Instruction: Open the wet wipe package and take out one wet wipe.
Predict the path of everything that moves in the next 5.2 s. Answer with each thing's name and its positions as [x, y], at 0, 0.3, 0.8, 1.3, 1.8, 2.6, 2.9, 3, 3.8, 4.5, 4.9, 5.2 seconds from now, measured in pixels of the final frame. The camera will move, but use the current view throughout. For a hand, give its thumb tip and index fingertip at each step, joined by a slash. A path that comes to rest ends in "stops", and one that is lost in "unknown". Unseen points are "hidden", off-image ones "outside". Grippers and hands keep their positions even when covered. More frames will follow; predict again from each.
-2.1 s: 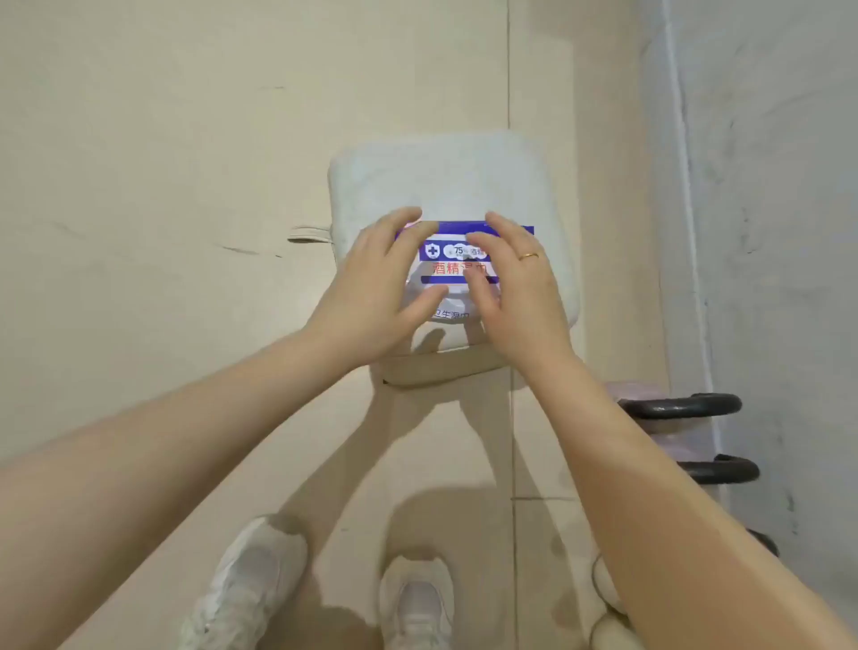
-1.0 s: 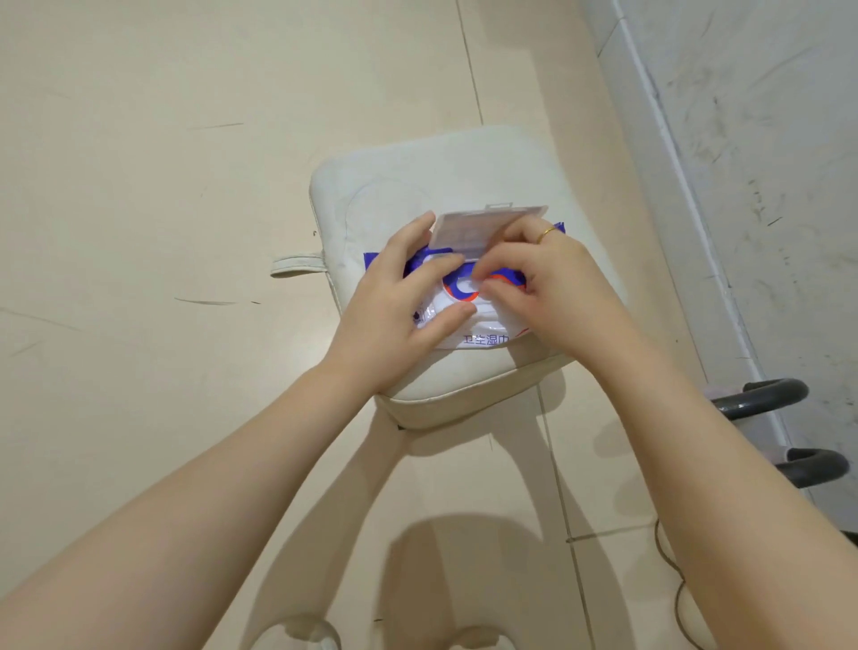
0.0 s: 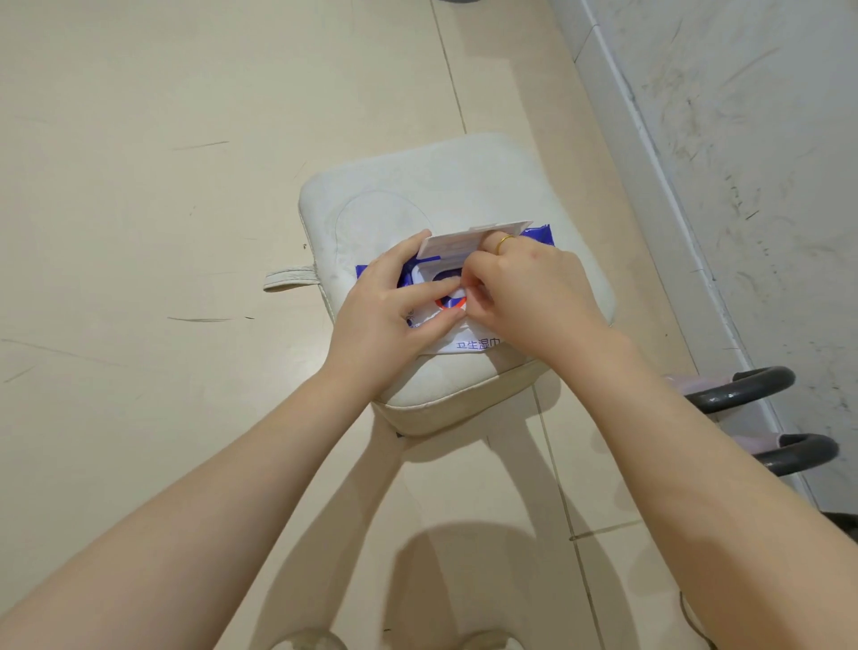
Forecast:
white wet wipe: hidden [478, 291] [474, 291] [470, 289] [464, 287] [488, 292] [515, 291] [515, 298] [499, 290] [586, 309] [542, 311] [524, 308]
left hand: [459, 303]/[459, 282] [459, 303]/[457, 283] [459, 305]/[455, 286] [455, 302]/[456, 285] [457, 303]/[457, 288] [448, 303]/[453, 304] [452, 304]/[447, 309] [453, 304]/[446, 312] [453, 266]/[442, 278] [430, 289]/[429, 288] [512, 306]/[515, 295] [439, 273]/[447, 290]
right hand: [476, 293]/[486, 297] [503, 285]/[497, 288] [502, 280]/[499, 287] [499, 288]/[493, 291] [479, 277]/[474, 287] [515, 268]/[504, 271] [625, 238]/[607, 242] [627, 254]/[613, 258] [529, 295]/[526, 299] [689, 275]/[692, 270] [578, 252]/[573, 248] [571, 221]/[567, 226]

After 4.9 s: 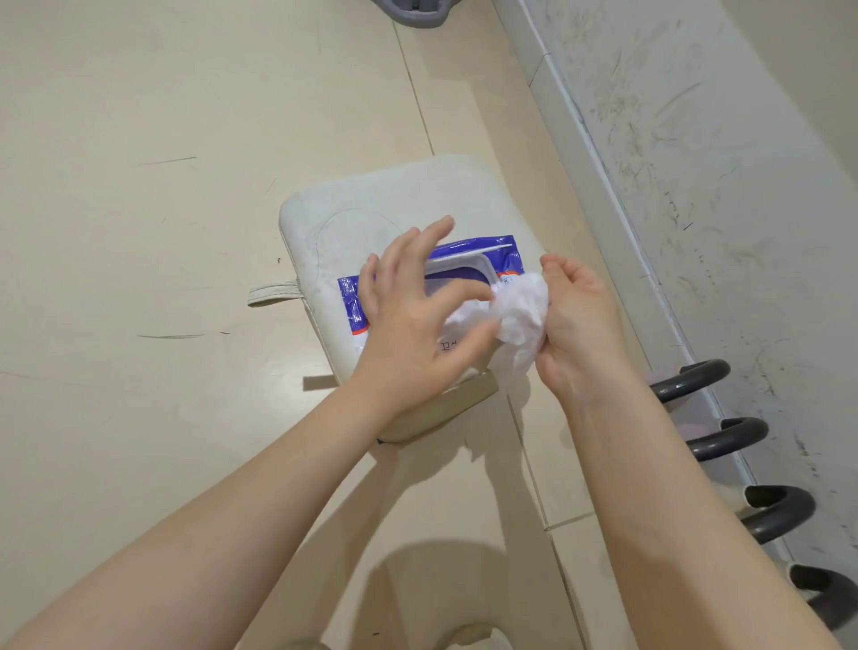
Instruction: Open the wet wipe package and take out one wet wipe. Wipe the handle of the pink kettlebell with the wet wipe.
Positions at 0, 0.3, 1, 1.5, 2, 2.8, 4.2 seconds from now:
white wet wipe: [512, 316] [496, 314] [455, 303] [552, 348] [612, 375] [751, 449] [669, 393]
left hand: [486, 313]/[489, 303] [418, 285]/[426, 300] [450, 299]/[452, 264] [440, 333]/[432, 322] [644, 373]/[614, 315] [692, 371]/[681, 351] [671, 378]/[676, 386]
right hand: [541, 263]/[536, 260] [534, 236]/[531, 241] [466, 294]/[460, 294] [570, 351]/[536, 327] [609, 351]/[618, 356] [770, 424]/[776, 442] [660, 386]/[654, 386]

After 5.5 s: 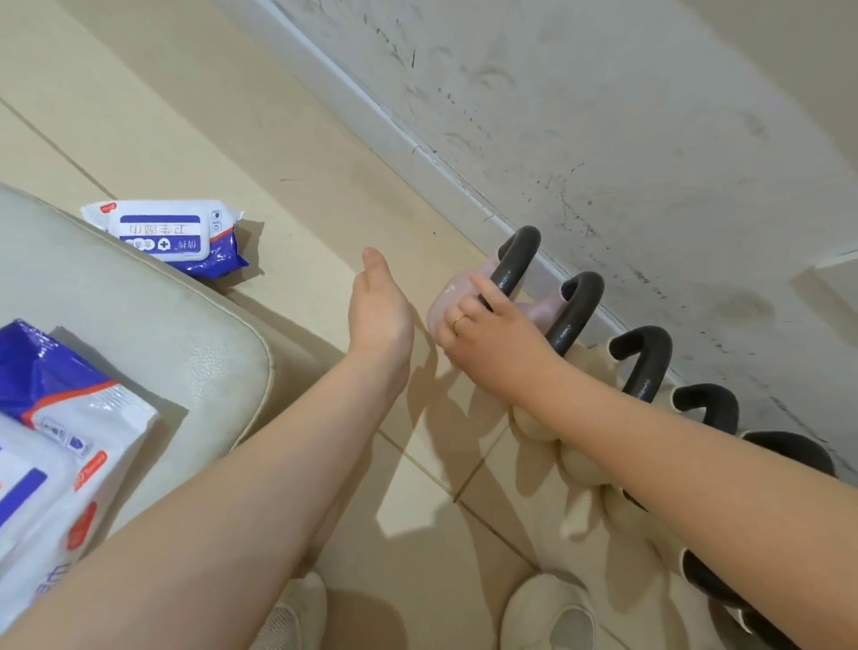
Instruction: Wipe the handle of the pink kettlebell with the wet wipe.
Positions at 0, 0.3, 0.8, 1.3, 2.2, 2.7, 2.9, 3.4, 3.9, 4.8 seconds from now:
white wet wipe: [463, 307] [472, 318] [493, 296] [498, 291] [512, 251] [476, 316] [496, 288] [473, 324] [516, 273] [483, 230]
pink kettlebell with black handle: [485, 284] [483, 290] [488, 300] [492, 294] [494, 289] [494, 281] [491, 285] [495, 286] [492, 296] [464, 305]
left hand: [366, 252]/[385, 266] [392, 267]/[422, 283] [474, 322]/[465, 307] [483, 329]/[472, 325] [470, 323]/[488, 312] [467, 325]/[462, 317] [470, 324]/[447, 304] [457, 285]/[469, 297] [529, 282]/[499, 287] [474, 344]/[466, 345]
right hand: [479, 338]/[485, 342] [477, 329]/[500, 311] [506, 303]/[475, 266] [514, 276]/[485, 265] [507, 261]/[530, 240] [498, 283]/[468, 286] [514, 252]/[479, 264] [475, 301]/[467, 307] [517, 259]/[520, 267] [486, 243]/[467, 228]

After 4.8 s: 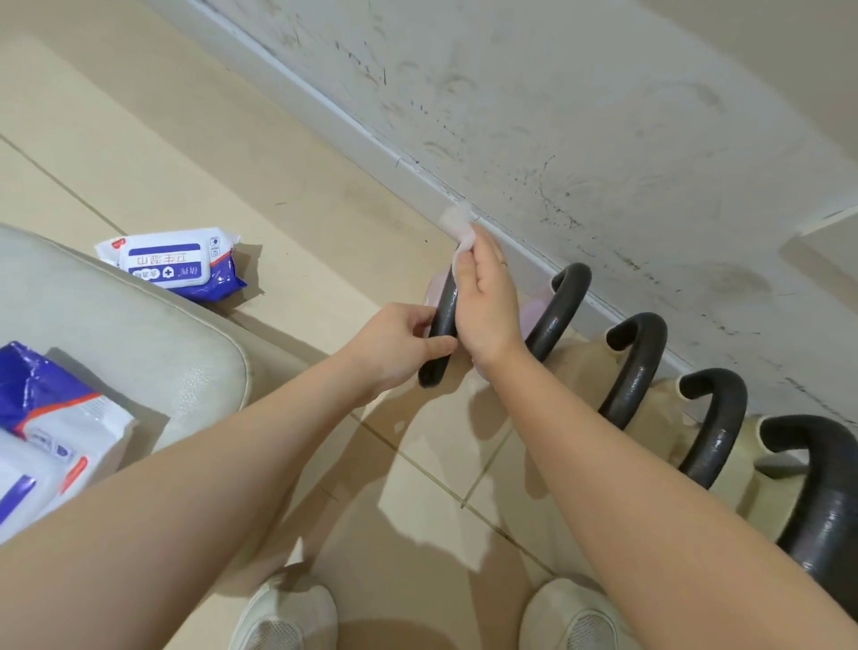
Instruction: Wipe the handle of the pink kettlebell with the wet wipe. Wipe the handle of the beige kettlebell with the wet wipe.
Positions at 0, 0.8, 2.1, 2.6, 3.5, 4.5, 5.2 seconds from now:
white wet wipe: [460, 230] [479, 292] [491, 275] [463, 320] hidden [468, 253] [612, 314]
pink kettlebell with black handle: [446, 306] [468, 312] [477, 289] [478, 287] [492, 273] [477, 289] [480, 285]
left hand: [457, 343]/[453, 345] [487, 353]/[471, 349] [449, 311]/[467, 317] [404, 301]/[417, 294] [393, 302]/[415, 292] [471, 302]/[465, 320] [557, 308]/[557, 297]
right hand: [463, 243]/[446, 230] [477, 307]/[488, 312] [471, 259]/[464, 287] [432, 315]/[454, 313] [437, 330]/[461, 325] [483, 251]/[460, 267] [653, 290]/[616, 295]

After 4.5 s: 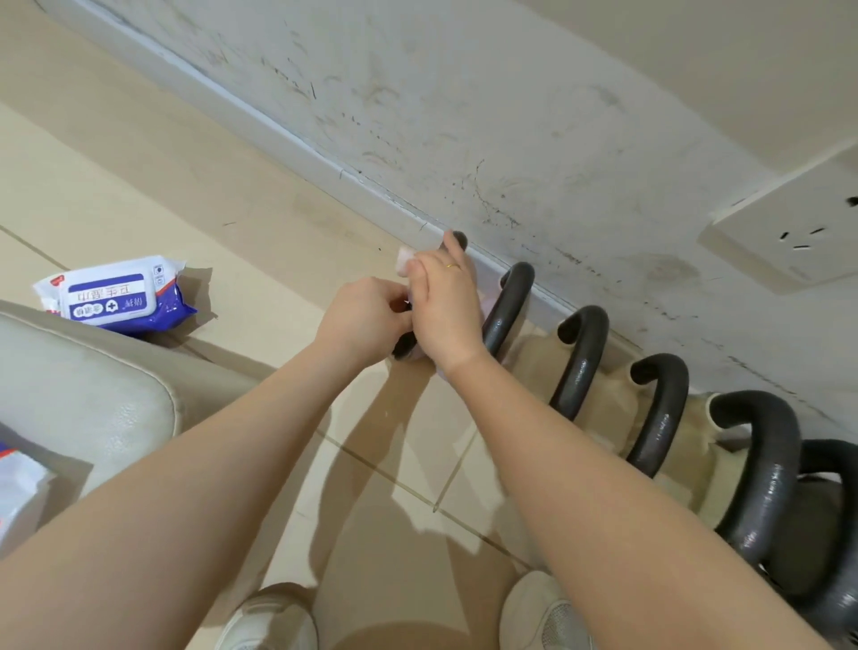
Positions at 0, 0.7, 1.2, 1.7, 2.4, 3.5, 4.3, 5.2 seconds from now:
white wet wipe: [409, 261] [553, 311] [538, 306] [508, 312] [514, 317] [450, 359] [466, 350] [489, 314]
left hand: [414, 311]/[410, 329] [497, 310]/[499, 298] [489, 324]/[495, 299] [483, 329]/[494, 304] [480, 333]/[491, 308] [413, 329]/[437, 341] [455, 356]/[470, 369] [490, 344]/[467, 349]
right hand: [422, 259]/[404, 276] [587, 284]/[556, 291] [523, 296]/[541, 282] [510, 324]/[481, 312] [505, 313]/[487, 310] [449, 409]/[450, 393] [485, 346]/[479, 341] [474, 306]/[472, 314]

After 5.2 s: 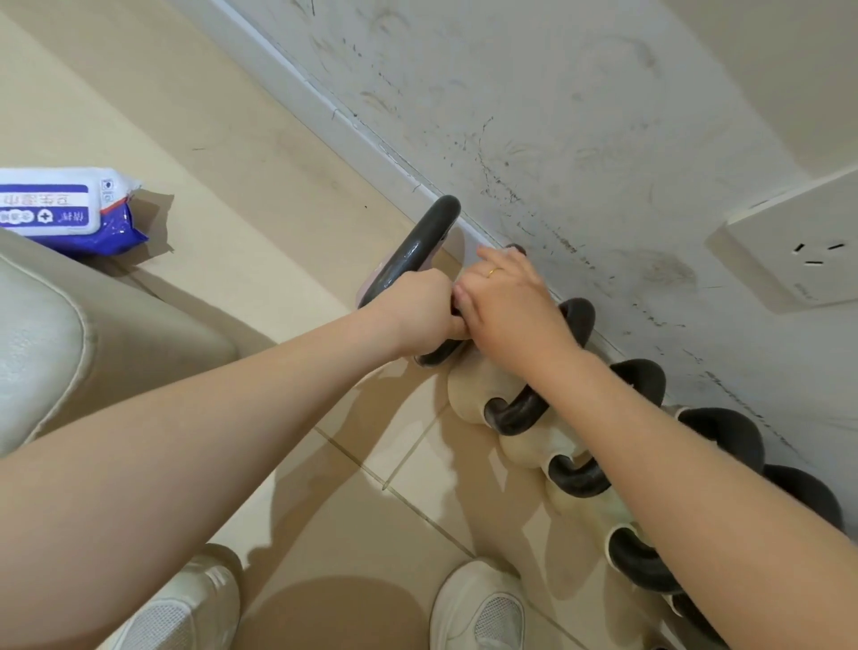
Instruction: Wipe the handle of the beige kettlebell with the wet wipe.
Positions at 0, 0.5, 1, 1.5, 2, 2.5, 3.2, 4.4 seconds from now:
white wet wipe: [472, 291] [489, 272] [504, 270] [510, 273] [492, 296] [464, 333] [478, 260] [554, 390]
left hand: [468, 322]/[442, 323] [462, 351]/[435, 352] [468, 327]/[435, 341] [480, 319]/[448, 332] [451, 302]/[461, 314] [413, 263]/[448, 316] [432, 304]/[448, 308] [473, 312]/[493, 323]
right hand: [457, 279]/[454, 289] [506, 263]/[497, 277] [475, 276]/[472, 286] [558, 252]/[493, 259] [488, 303]/[464, 288] [412, 341]/[456, 306] [481, 272]/[490, 233] [585, 365]/[541, 379]

